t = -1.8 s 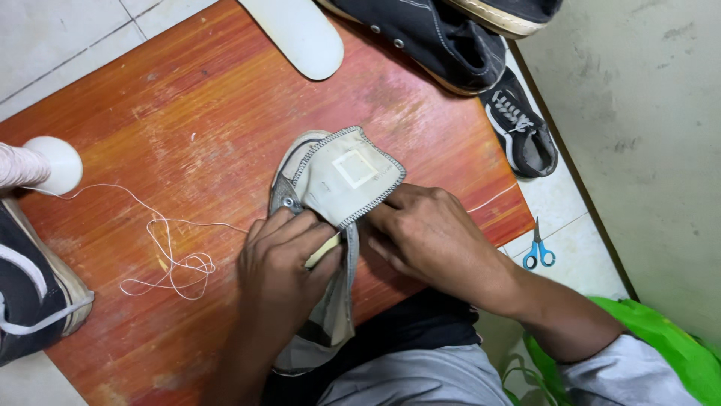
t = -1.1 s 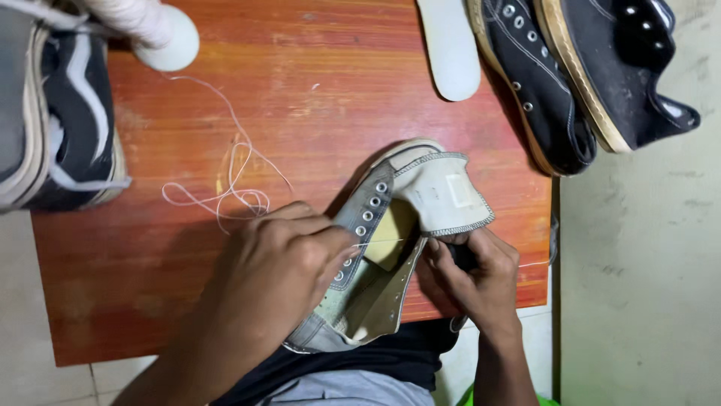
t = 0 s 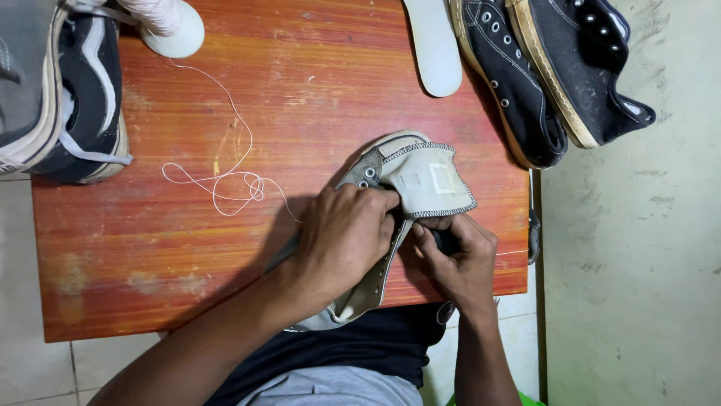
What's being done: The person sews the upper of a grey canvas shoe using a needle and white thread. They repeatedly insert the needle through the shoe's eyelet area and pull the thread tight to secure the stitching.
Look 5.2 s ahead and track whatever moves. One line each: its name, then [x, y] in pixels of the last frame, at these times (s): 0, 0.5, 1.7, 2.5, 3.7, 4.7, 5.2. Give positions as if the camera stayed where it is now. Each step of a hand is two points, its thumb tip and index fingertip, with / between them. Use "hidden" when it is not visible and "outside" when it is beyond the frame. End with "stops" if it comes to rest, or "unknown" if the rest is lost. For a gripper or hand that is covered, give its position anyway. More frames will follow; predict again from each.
grey canvas shoe without laces: [377, 226] [380, 225] [382, 230] [383, 231] [385, 227] [383, 244] [388, 230]
black-handled sewing awl: [444, 240] [445, 239] [490, 263] [498, 260] [564, 315] [616, 278] [477, 262]
white thread: [231, 183] [233, 184] [248, 196] [251, 196] [245, 196] [282, 202] [260, 195]
left hand: [393, 215]/[390, 218] [388, 216]/[393, 214] [380, 217]/[395, 215] [376, 219]/[395, 213] [383, 217]/[396, 193] outside [397, 218]/[398, 212]
right hand: [419, 226]/[421, 226] [422, 224]/[425, 222] [445, 270]/[467, 258] [473, 252]/[472, 251] [536, 309]/[531, 311] [589, 246]/[591, 265] [449, 244]/[453, 230]

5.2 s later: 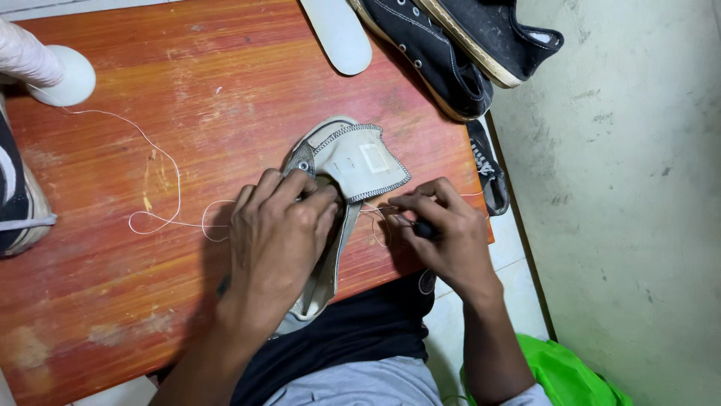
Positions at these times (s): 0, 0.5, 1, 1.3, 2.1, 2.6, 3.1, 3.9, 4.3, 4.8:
grey canvas shoe without laces: [327, 220] [325, 218] [323, 220] [322, 219] [301, 231] [322, 224] [323, 221] [319, 225] stops
black-handled sewing awl: [422, 227] [419, 225] [425, 225] [437, 215] [424, 217] [427, 221] [421, 217] [411, 214] [429, 209] [438, 212]
white thread: [186, 220] [182, 220] [180, 223] [179, 223] [230, 196] [186, 213] [192, 204] [196, 203] [192, 208] [190, 208]
left hand: [332, 206]/[331, 199] [332, 203]/[334, 192] [334, 203]/[329, 206] [324, 200]/[320, 197] [180, 178]/[167, 159] [325, 205]/[325, 202] [329, 212]/[313, 224] [314, 215]/[304, 231] [317, 211]/[305, 226] [322, 215]/[307, 227]
right hand: [393, 217]/[393, 203] [389, 224]/[395, 225] [387, 222]/[394, 225] [410, 214]/[407, 225] [392, 213]/[392, 221] [394, 216]/[392, 227] [383, 217]/[385, 220] [373, 212]/[373, 217] [395, 206]/[394, 212] [405, 207]/[403, 214]

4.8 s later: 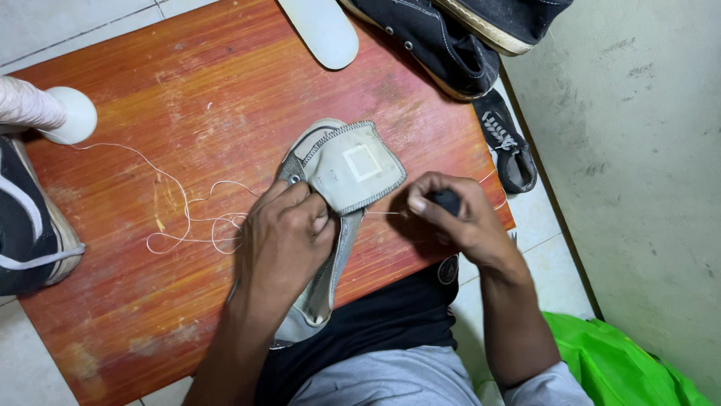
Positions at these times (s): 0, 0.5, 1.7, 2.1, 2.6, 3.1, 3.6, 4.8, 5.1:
black-handled sewing awl: [445, 202] [449, 213] [381, 209] [381, 209] [387, 205] [386, 209] [394, 204] [386, 206] [399, 216]
left hand: [326, 217]/[310, 232] [334, 221]/[317, 230] [331, 217]/[316, 227] [331, 215]/[319, 223] [328, 220]/[320, 214] [328, 220]/[321, 212] [323, 223]/[313, 220] [326, 224]/[319, 211] [320, 223]/[305, 215]
right hand: [409, 201]/[409, 207] [413, 214]/[418, 198] [384, 215]/[383, 210] [383, 215]/[384, 210] [387, 209]/[384, 204] [378, 213]/[377, 208] [392, 205]/[394, 202] [374, 212]/[377, 208] [384, 215]/[384, 217]

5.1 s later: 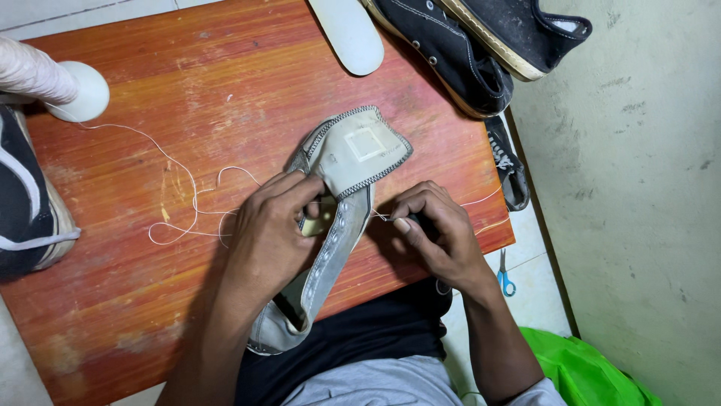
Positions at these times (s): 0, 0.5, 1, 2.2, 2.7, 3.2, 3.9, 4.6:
grey canvas shoe without laces: [332, 229] [328, 232] [319, 231] [283, 225] [269, 222] [276, 238] [282, 253] [281, 224]
black-handled sewing awl: [412, 221] [407, 218] [475, 225] [409, 169] stops
white thread: [199, 217] [197, 218] [200, 207] [187, 163] [170, 163] [159, 169] [101, 155] [319, 155]
left hand: [331, 223]/[318, 214] [322, 220]/[329, 211] [331, 223]/[315, 204] [282, 210]/[304, 165] [265, 204]/[283, 164] [237, 238]/[245, 221] [318, 235]/[311, 155] [298, 218]/[303, 140]
right hand: [397, 220]/[395, 222] [389, 217]/[387, 218] [446, 222]/[440, 225] [376, 197]/[387, 199] [338, 201]/[345, 205] [339, 207]/[348, 213] [343, 167]/[342, 178] [354, 137]/[356, 147]

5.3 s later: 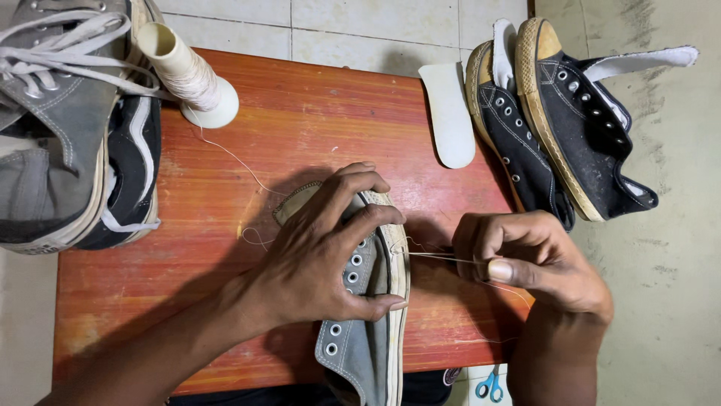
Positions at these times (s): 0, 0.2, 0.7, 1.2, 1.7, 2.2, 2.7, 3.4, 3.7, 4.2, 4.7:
grey canvas shoe without laces: [363, 288] [362, 289] [361, 288] [363, 291] [380, 322] [380, 330] [354, 331] [346, 341] [354, 328] [388, 302] [379, 302]
white thread: [439, 257] [428, 251] [423, 253] [422, 256] [410, 266] [393, 244] [378, 248] [445, 250] [414, 220] [385, 232] [395, 234]
left hand: [393, 303]/[399, 219] [394, 303]/[397, 221] [393, 303]/[402, 218] [396, 307]/[400, 222] [419, 295]/[416, 276] [380, 243]/[388, 260] [358, 222]/[364, 241] [347, 221]/[354, 245] [352, 214]/[357, 239] [372, 240]/[402, 213] [379, 245]/[419, 219]
right hand: [492, 270]/[497, 279] [514, 288]/[460, 230] [448, 265]/[457, 256] [444, 276]/[449, 261] [420, 268]/[448, 258] [395, 275]/[410, 269] [408, 280]/[410, 285] outside [482, 174]/[480, 189] [393, 237]/[389, 236] [408, 244]/[401, 228]

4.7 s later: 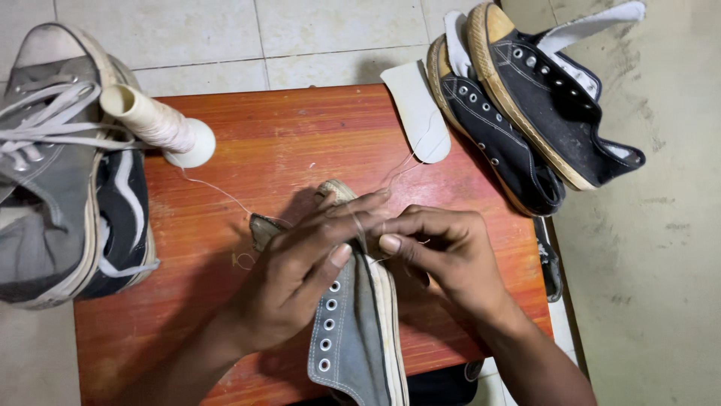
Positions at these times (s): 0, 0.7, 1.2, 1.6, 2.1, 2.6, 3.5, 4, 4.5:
grey canvas shoe without laces: [355, 304] [347, 312] [348, 314] [345, 319] [345, 315] [346, 317] stops
white thread: [366, 237] [363, 235] [370, 248] [362, 256] [357, 241] [349, 251] [358, 257] [363, 307] [375, 290]
left hand: [347, 250]/[383, 219] [342, 265]/[344, 265] [364, 266]/[353, 272] [344, 296]/[342, 305] [373, 287]/[360, 249] [362, 272]/[363, 261] [357, 253]/[358, 252] [352, 245]/[352, 237] [350, 244]/[349, 238]
right hand: [385, 244]/[376, 230] [382, 260]/[380, 257] [383, 266]/[378, 258] [386, 269]/[376, 252] [379, 267]/[377, 265] [382, 267]/[365, 252] [346, 283]/[359, 261] [370, 370]/[402, 366] [462, 235]/[463, 245]

